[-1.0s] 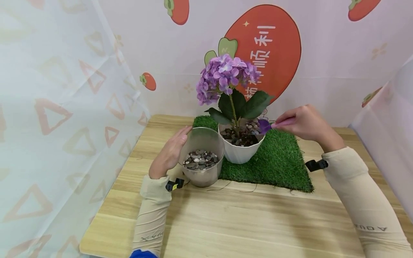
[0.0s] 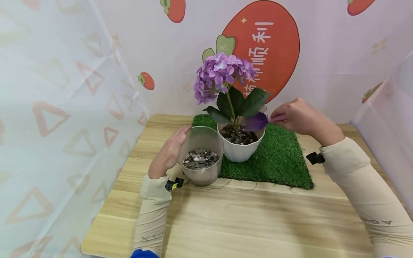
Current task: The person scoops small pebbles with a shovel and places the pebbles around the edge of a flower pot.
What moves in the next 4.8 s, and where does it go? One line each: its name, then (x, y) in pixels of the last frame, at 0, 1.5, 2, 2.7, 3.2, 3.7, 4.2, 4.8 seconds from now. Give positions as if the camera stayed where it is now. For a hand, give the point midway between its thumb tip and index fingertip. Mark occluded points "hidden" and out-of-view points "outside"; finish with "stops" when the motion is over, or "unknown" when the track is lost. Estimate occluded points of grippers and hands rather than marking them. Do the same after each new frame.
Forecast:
small purple shovel: (267, 120) (221, 137) (215, 151) (206, 158) (202, 153) (205, 148) (215, 143) (234, 135)
right hand: (269, 123) (226, 138) (218, 144) (204, 157) (200, 154) (207, 148) (219, 142) (241, 136)

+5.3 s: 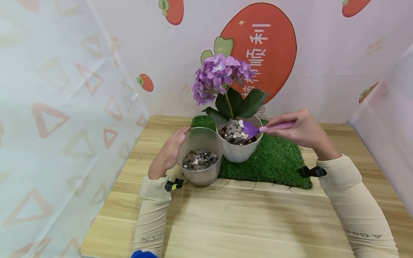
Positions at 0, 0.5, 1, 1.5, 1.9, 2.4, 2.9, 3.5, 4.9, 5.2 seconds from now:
small purple shovel: (257, 130) (272, 130) (275, 125) (270, 117) (270, 120) (271, 125) (265, 132) (239, 129) hidden hidden
right hand: (265, 131) (278, 131) (278, 126) (272, 118) (272, 122) (274, 128) (271, 134) (242, 130) (204, 143) (197, 141)

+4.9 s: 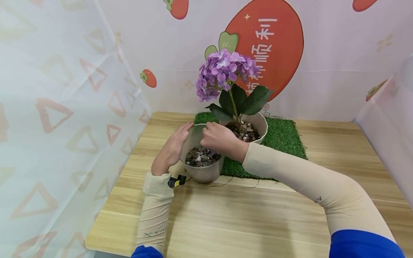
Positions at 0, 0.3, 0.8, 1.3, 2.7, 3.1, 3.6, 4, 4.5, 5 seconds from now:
small purple shovel: hidden hidden (204, 146) (208, 154) (212, 143) (222, 139) (243, 132) (268, 131) (290, 129) (290, 125)
right hand: (207, 139) (200, 138) (207, 143) (207, 153) (217, 140) (228, 136) (251, 130) (277, 129) (299, 128) (295, 125)

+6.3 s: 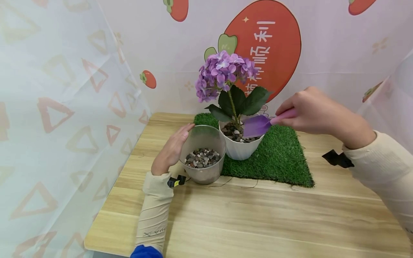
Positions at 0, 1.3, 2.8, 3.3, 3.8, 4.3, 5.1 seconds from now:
small purple shovel: (268, 123) (217, 146) (215, 155) (212, 158) (207, 158) (206, 151) (216, 142)
right hand: (271, 124) (219, 143) (216, 152) (212, 158) (205, 157) (207, 149) (222, 138)

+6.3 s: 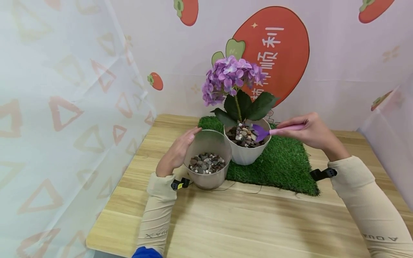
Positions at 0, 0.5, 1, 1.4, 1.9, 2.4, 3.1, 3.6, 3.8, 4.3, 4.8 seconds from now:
small purple shovel: (267, 133) (260, 138) (265, 137) (272, 127) (265, 121) (238, 130) (219, 147) (212, 153) (207, 153) (209, 155) (208, 158)
right hand: (277, 131) (266, 137) (266, 137) (274, 128) (268, 123) (239, 130) (222, 147) (212, 154) (210, 151) (209, 155) (207, 159)

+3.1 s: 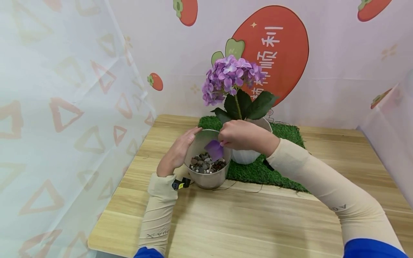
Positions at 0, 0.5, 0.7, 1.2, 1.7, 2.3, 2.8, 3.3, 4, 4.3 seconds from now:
small purple shovel: (219, 146) (213, 153) (208, 152) (210, 155) (209, 158) (212, 152) (219, 146) (233, 139) (271, 131) (287, 131)
right hand: (222, 146) (213, 154) (211, 151) (210, 155) (207, 158) (214, 150) (224, 144) (241, 137) (282, 129) (295, 130)

